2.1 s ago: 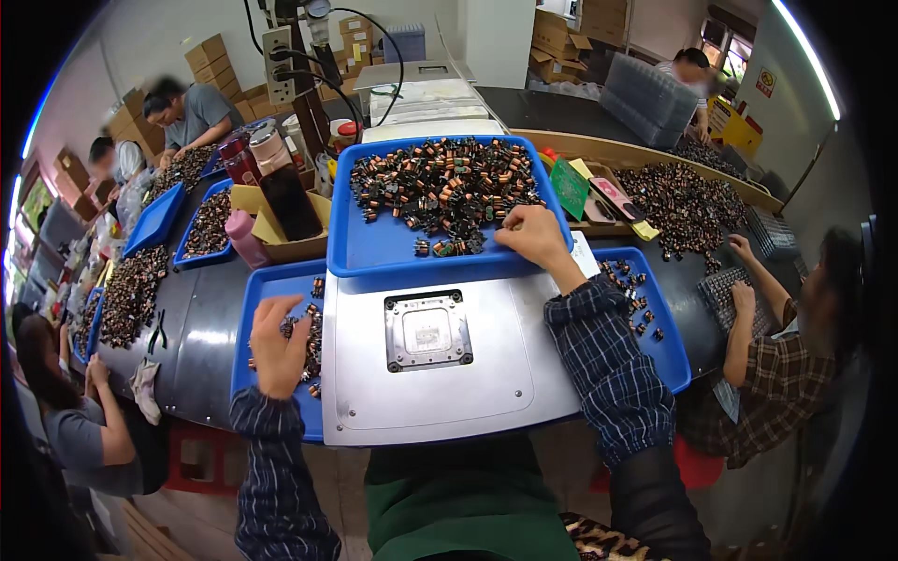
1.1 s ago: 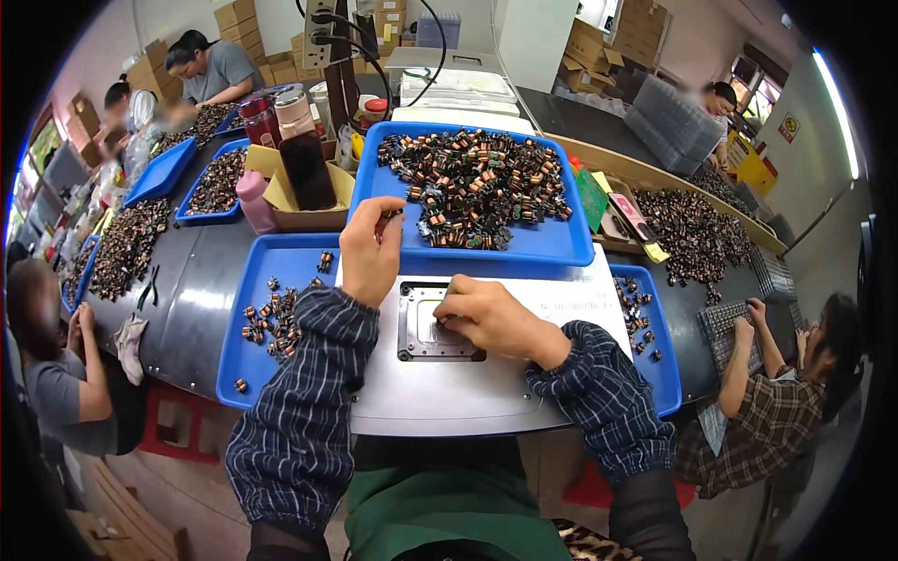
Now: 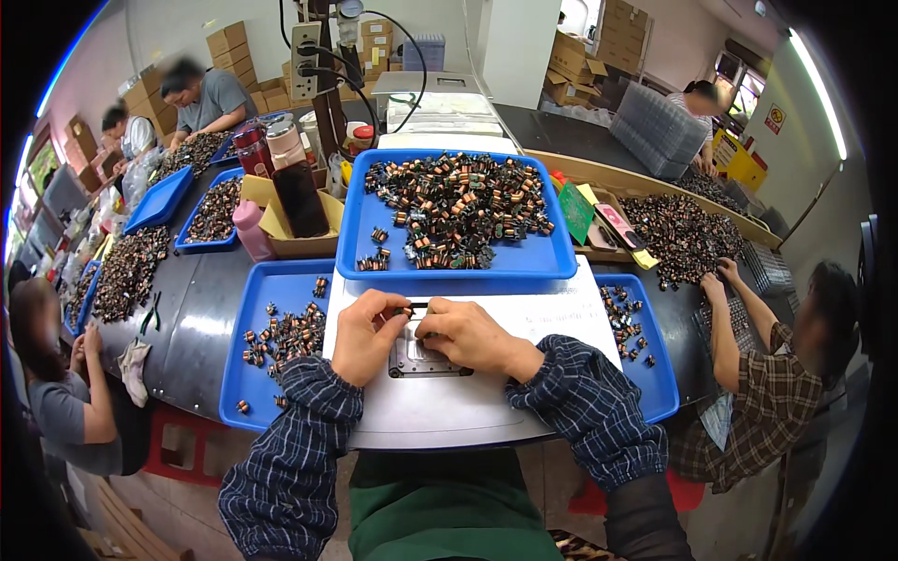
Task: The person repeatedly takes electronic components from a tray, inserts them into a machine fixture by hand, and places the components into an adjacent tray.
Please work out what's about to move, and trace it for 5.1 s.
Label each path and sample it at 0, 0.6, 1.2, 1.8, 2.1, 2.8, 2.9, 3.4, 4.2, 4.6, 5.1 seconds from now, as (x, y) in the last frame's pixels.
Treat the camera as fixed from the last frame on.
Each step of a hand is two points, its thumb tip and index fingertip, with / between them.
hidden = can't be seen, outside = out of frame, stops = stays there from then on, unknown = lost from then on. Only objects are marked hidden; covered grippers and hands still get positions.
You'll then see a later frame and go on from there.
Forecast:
small copper coil inductor: (407, 311) (431, 342) (306, 311) hidden hidden hidden hidden hidden hidden hidden hidden
small copper coil inductor: hidden (495, 254) (466, 283) (435, 326) (422, 341) hidden hidden hidden hidden hidden hidden
small copper coil inductor: hidden hidden hidden hidden (347, 241) (426, 341) (426, 339) (430, 339) hidden hidden hidden
small copper coil inductor: hidden hidden hidden hidden hidden hidden hidden hidden hidden (566, 232) (448, 275)
left hand: (402, 319)/(404, 305) (425, 341)/(432, 332) (319, 303)/(317, 287) (362, 257)/(367, 241) (363, 245)/(363, 229) (422, 338)/(424, 330) (426, 337)/(426, 330) (421, 340)/(425, 334) (283, 328)/(285, 313) (300, 298)/(299, 281) (404, 253)/(400, 247)
right hand: (430, 341)/(423, 334) (488, 243)/(492, 246) (467, 260)/(463, 260) (442, 330)/(426, 312) (436, 344)/(420, 333) (570, 242)/(570, 234) (595, 241)/(594, 238) (623, 297)/(621, 294) (589, 282)/(591, 275) (576, 237)/(567, 221) (454, 281)/(443, 261)

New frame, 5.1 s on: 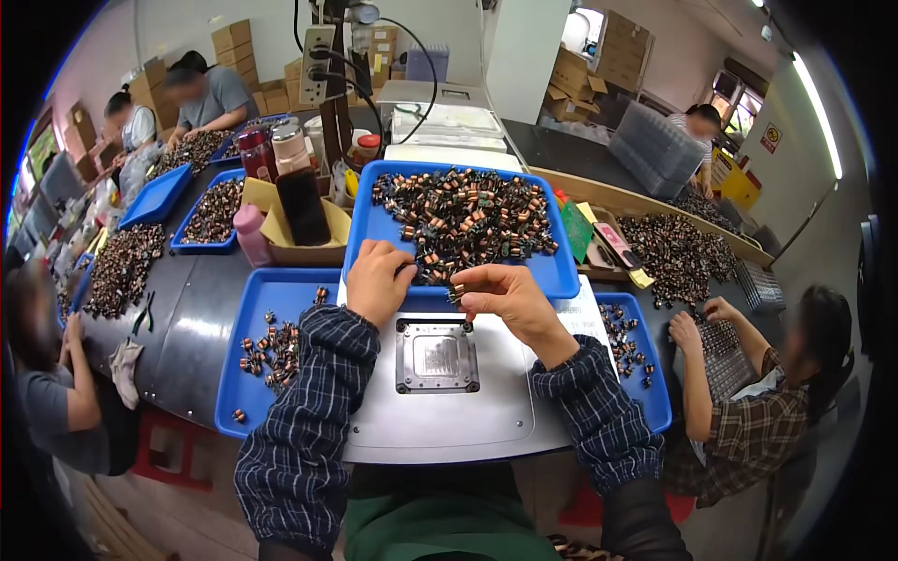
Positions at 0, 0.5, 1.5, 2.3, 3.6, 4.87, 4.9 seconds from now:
small copper coil inductor: (457, 293) (435, 351) (427, 358) hidden hidden hidden hidden
small copper coil inductor: hidden hidden (392, 268) (425, 354) hidden hidden hidden
small copper coil inductor: hidden hidden hidden hidden (392, 269) (435, 359) (434, 359)
left hand: (411, 267)/(407, 260) (409, 275)/(409, 266) (386, 265)/(397, 249) (420, 359)/(425, 344) (392, 273)/(389, 270) (426, 360)/(438, 349) (425, 360)/(437, 349)
right hand: (464, 299)/(453, 278) (448, 353)/(433, 343) (437, 359)/(427, 351) (503, 275)/(496, 261) (530, 247)/(516, 252) (489, 274)/(498, 255) (490, 272)/(500, 255)

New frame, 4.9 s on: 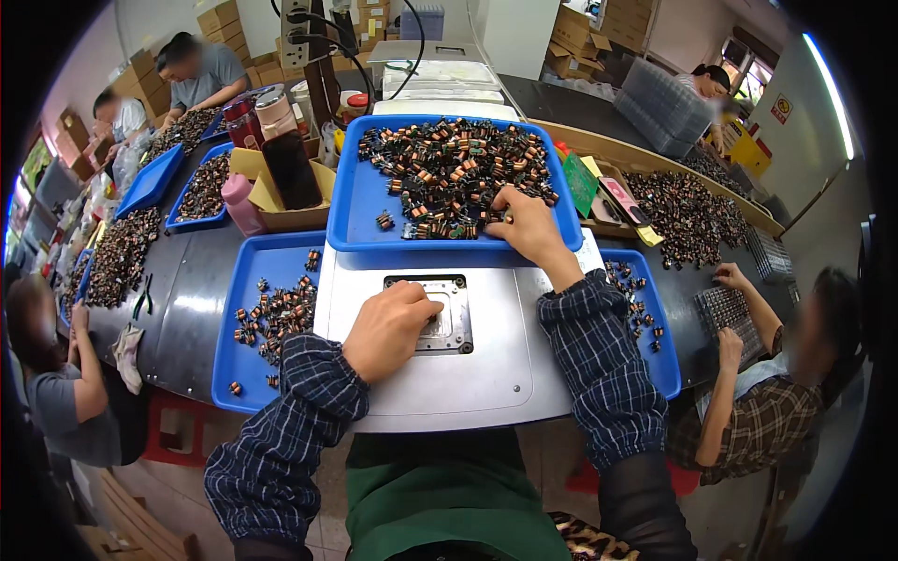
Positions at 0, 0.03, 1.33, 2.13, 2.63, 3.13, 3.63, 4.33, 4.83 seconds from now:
small copper coil inductor: (502, 216) (502, 216) (429, 310) hidden hidden hidden hidden hidden hidden
small copper coil inductor: hidden hidden (374, 246) (434, 318) hidden hidden hidden hidden hidden
small copper coil inductor: hidden hidden hidden (523, 222) (529, 213) (512, 232) (425, 315) hidden hidden
small copper coil inductor: hidden hidden hidden hidden hidden hidden (394, 216) (438, 315) (419, 305)
left hand: (423, 320)/(436, 308) (422, 320)/(435, 308) (388, 248)/(391, 229) (429, 317)/(433, 309) (309, 284)/(308, 271) (403, 217)/(426, 205) (386, 221)/(390, 208) (434, 313)/(437, 306) (410, 307)/(416, 299)
right hand: (491, 228)/(501, 209) (492, 226)/(503, 208) (430, 316)/(432, 308) (535, 214)/(537, 209) (524, 216)/(531, 206) (510, 219)/(519, 222) (428, 317)/(424, 306) (604, 223)/(608, 217) (544, 208)/(546, 195)

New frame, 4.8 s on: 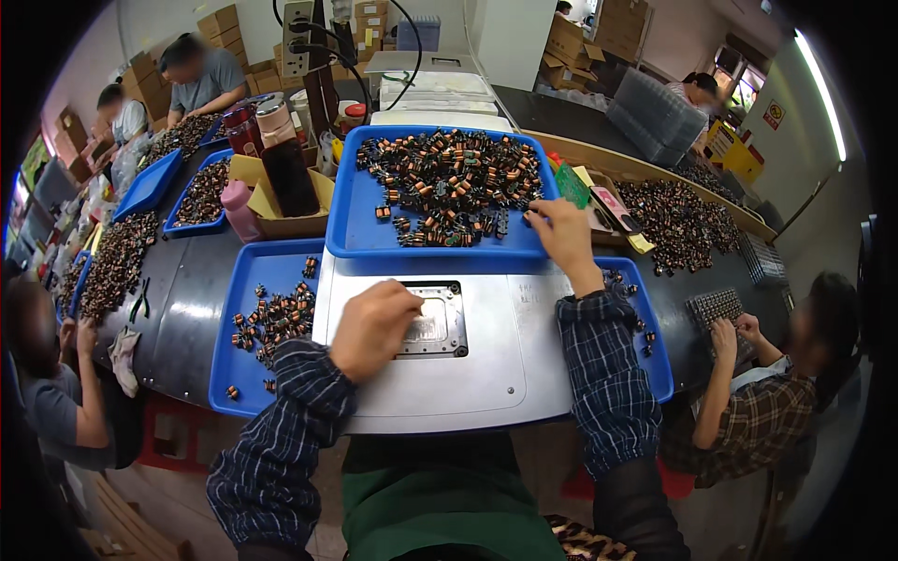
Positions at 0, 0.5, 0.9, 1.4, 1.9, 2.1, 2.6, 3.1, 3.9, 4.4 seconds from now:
small copper coil inductor: (529, 209) (528, 208) (433, 305) (421, 322) hidden hidden hidden hidden hidden hidden
small copper coil inductor: (382, 212) (382, 212) (390, 205) (375, 223) (426, 315) (434, 322) (426, 318) hidden hidden hidden
small copper coil inductor: hidden hidden hidden hidden hidden (507, 226) (515, 218) (440, 292) hidden hidden
small copper coil inductor: hidden hidden hidden hidden hidden hidden hidden hidden (398, 249) (430, 321)
left hand: (408, 311)/(414, 303) (365, 229)/(368, 219) (385, 210)/(391, 196) (371, 224)/(374, 211) (415, 319)/(422, 303) (423, 324)/(435, 311) (412, 321)/(425, 309) (365, 245)/(366, 233) (401, 259)/(403, 242) (424, 323)/(433, 311)
right hand: (539, 215)/(541, 203) (521, 215)/(524, 211) (439, 308)/(430, 298) (426, 320)/(420, 312) (513, 211)/(508, 204) (508, 222)/(515, 214) (528, 211)/(510, 201) (444, 296)/(433, 282) (477, 240)/(466, 233) (495, 225)/(503, 219)

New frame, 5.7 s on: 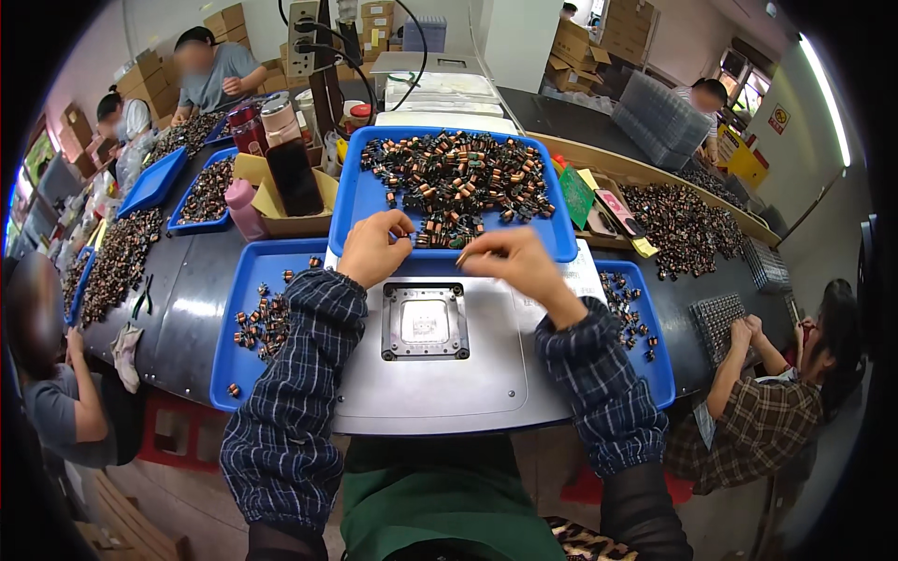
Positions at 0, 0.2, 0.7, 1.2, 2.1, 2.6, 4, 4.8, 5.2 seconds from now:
small copper coil inductor: (464, 258) (431, 317) hidden hidden hidden hidden hidden hidden hidden
small copper coil inductor: (406, 236) (400, 234) (396, 279) (431, 321) hidden hidden hidden hidden hidden
small copper coil inductor: hidden hidden hidden (488, 227) (434, 303) (427, 320) hidden hidden hidden
small copper coil inductor: hidden hidden hidden hidden hidden (425, 235) (384, 304) hidden hidden
small copper coil inductor: hidden hidden hidden hidden hidden hidden (532, 218) (418, 324) hidden
small copper coil inductor: hidden hidden hidden hidden hidden hidden hidden (434, 227) (405, 220)
left hand: (412, 240)/(409, 233) (412, 238)/(411, 228) (388, 285)/(397, 264) (424, 326)/(431, 314) (338, 273)/(339, 256) (424, 244)/(425, 229) (385, 310)/(384, 295) (438, 230)/(437, 218) (406, 225)/(412, 211)
right hand: (472, 264)/(471, 256) (436, 319)/(435, 310) (446, 289)/(442, 285) (484, 229)/(487, 220) (437, 312)/(429, 294) (432, 325)/(425, 312) (525, 221)/(528, 212) (428, 327)/(415, 318) (485, 221)/(476, 223)

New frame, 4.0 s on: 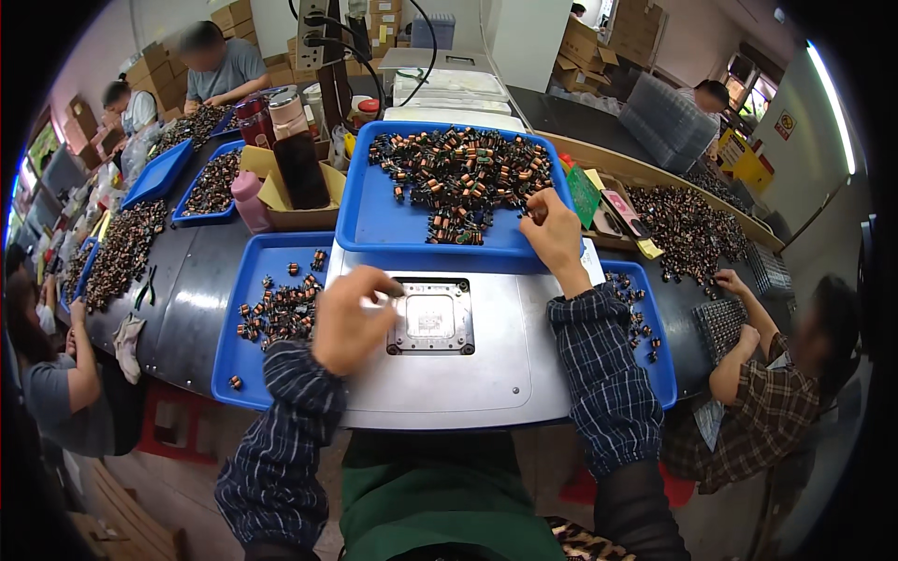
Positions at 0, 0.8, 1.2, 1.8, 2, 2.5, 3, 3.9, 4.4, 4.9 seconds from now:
small copper coil inductor: (535, 213) (419, 319) hidden hidden hidden hidden hidden hidden hidden hidden
small copper coil inductor: hidden (436, 221) (406, 213) (429, 318) (439, 320) (436, 320) hidden hidden hidden hidden
small copper coil inductor: hidden hidden hidden (483, 231) (458, 267) (444, 286) (425, 320) hidden hidden hidden
small copper coil inductor: hidden hidden hidden hidden hidden hidden hidden (394, 233) (430, 316) (429, 313)
small copper coil inductor: hidden hidden hidden hidden hidden hidden hidden (495, 220) (512, 207) (438, 288)
left hand: (385, 305)/(384, 290) (440, 224)/(439, 212) (407, 219)/(413, 205) (428, 316)/(433, 307) (429, 320)/(439, 312) (429, 318)/(437, 310) (320, 278)/(319, 266) (408, 235)/(409, 215) (427, 313)/(431, 307) (421, 318)/(429, 311)
right hand: (528, 216)/(531, 207) (429, 323)/(415, 313) (488, 215)/(478, 217) (479, 214)/(480, 228) (456, 252)/(458, 260) (441, 275)/(446, 279) (422, 312)/(430, 310) (492, 216)/(499, 218) (528, 192)/(514, 194) (445, 287)/(434, 284)

